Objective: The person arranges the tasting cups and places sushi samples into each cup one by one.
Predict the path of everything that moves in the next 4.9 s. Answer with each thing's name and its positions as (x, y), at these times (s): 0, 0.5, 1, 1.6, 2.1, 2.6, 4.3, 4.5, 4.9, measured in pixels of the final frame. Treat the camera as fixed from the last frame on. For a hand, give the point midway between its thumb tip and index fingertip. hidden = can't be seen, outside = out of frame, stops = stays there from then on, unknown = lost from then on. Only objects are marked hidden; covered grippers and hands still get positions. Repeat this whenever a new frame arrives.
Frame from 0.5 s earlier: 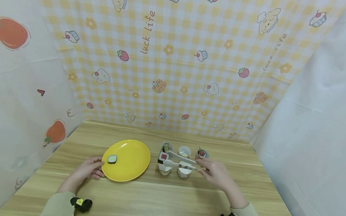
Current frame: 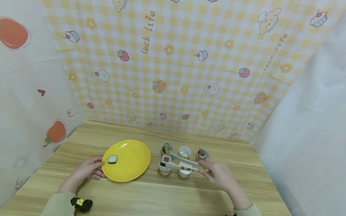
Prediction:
white serving tongs: (187, 165) (187, 166) (187, 166) (187, 166) (186, 165) (183, 166) (168, 159) (165, 158) (157, 157)
sushi roll with red center: (166, 161) (166, 162) (165, 163) (167, 168) stops
right hand: (198, 169) (198, 170) (197, 170) (197, 169) (196, 169) (194, 169) (177, 162) (174, 161) (166, 159)

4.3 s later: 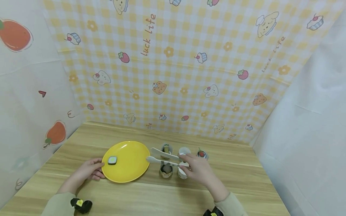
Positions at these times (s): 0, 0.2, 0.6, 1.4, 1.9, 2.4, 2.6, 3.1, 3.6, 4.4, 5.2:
white serving tongs: (168, 160) (165, 159) (157, 158) (142, 160) (138, 160) (135, 160) (133, 159) (131, 160) stops
right hand: (176, 163) (174, 162) (166, 160) (152, 162) (148, 162) (143, 161) (142, 161) (140, 161) (138, 162) stops

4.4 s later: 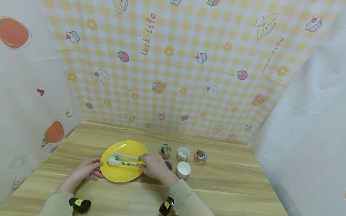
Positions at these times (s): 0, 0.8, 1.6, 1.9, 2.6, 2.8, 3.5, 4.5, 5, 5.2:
white serving tongs: (129, 161) (129, 161) (131, 162) (132, 161) (136, 161) (137, 161) (144, 163) (158, 165) (165, 165) (169, 166)
sushi roll with pale green center: (112, 160) (113, 161) (114, 161) (115, 160) (119, 159) (120, 159) (126, 160) (139, 161) (146, 161) (150, 161)
right hand: (136, 164) (137, 165) (139, 165) (141, 165) (145, 164) (147, 164) (154, 166) (168, 169) (175, 170) (179, 171)

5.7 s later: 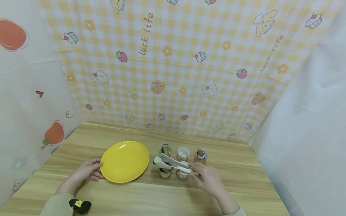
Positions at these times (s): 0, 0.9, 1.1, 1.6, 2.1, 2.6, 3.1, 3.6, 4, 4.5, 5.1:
white serving tongs: (176, 166) (189, 168) (191, 168) (197, 170) (202, 172) stops
sushi roll with pale green center: (157, 160) (169, 161) (172, 161) (177, 163) (182, 165) (184, 166) (183, 167) (183, 167) (181, 170) stops
right hand: (187, 172) (199, 174) (202, 174) (207, 176) (213, 178) (214, 179) stops

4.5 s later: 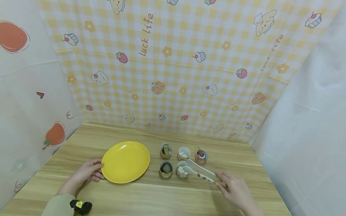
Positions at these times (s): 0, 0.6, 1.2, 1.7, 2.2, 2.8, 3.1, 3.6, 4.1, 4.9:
white serving tongs: (203, 173) (205, 173) (211, 169) (218, 165) (226, 163) (231, 164) (233, 165) stops
right hand: (214, 181) (216, 181) (221, 179) (228, 176) (234, 175) (238, 177) (240, 177) (241, 178) (240, 178) (239, 180)

